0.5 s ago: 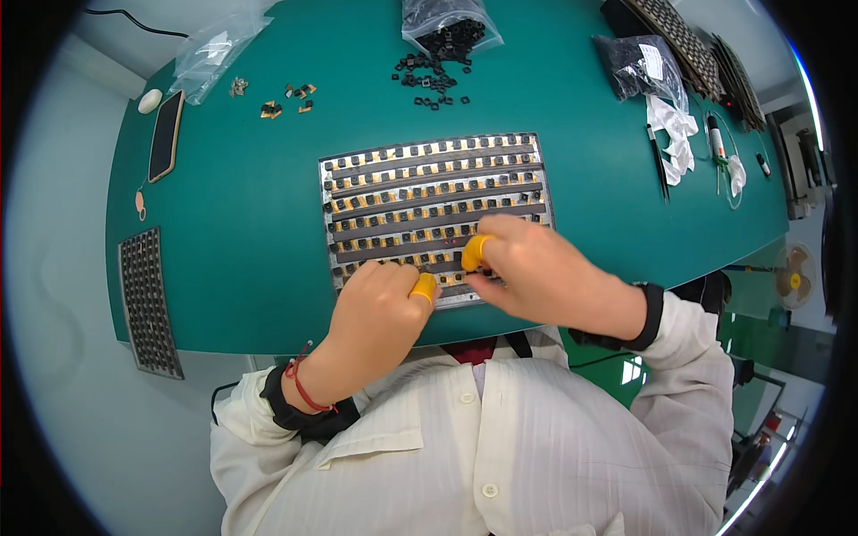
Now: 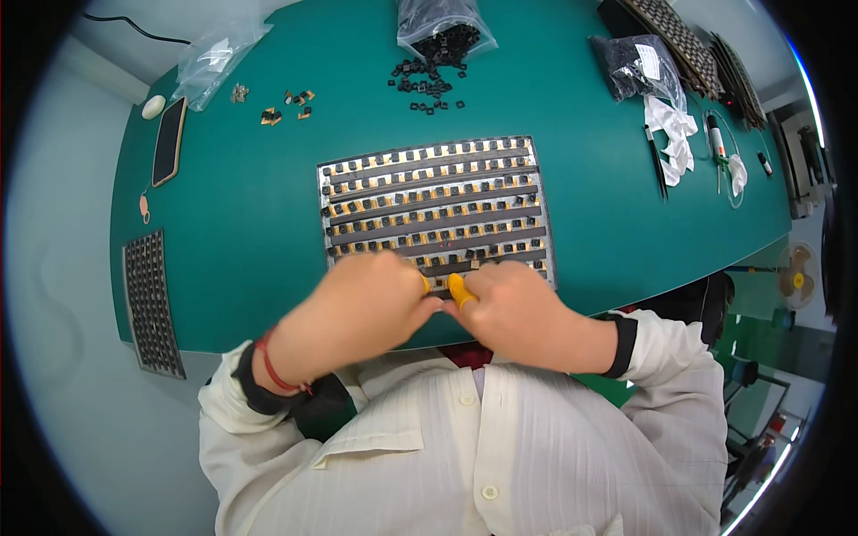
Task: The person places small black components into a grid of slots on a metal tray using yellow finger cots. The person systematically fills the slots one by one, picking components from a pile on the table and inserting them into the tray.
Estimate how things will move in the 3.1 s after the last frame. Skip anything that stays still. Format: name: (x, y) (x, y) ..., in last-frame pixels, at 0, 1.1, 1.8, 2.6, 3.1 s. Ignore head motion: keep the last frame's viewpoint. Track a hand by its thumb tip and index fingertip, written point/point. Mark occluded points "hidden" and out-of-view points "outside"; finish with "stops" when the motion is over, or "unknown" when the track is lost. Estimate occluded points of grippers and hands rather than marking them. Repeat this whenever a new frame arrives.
small black square component: hidden (413, 131) (402, 126) (442, 283) hidden
small black square component: hidden hidden (465, 123) (462, 172) (483, 120)
left hand: (432, 301)/(403, 295) (410, 134)/(403, 125) (400, 130)/(393, 119) (436, 292)/(427, 281) (453, 324)/(420, 322)
right hand: (452, 317)/(474, 307) (456, 129)/(458, 116) (474, 124)/(470, 113) (471, 173)/(475, 160) (489, 124)/(494, 116)

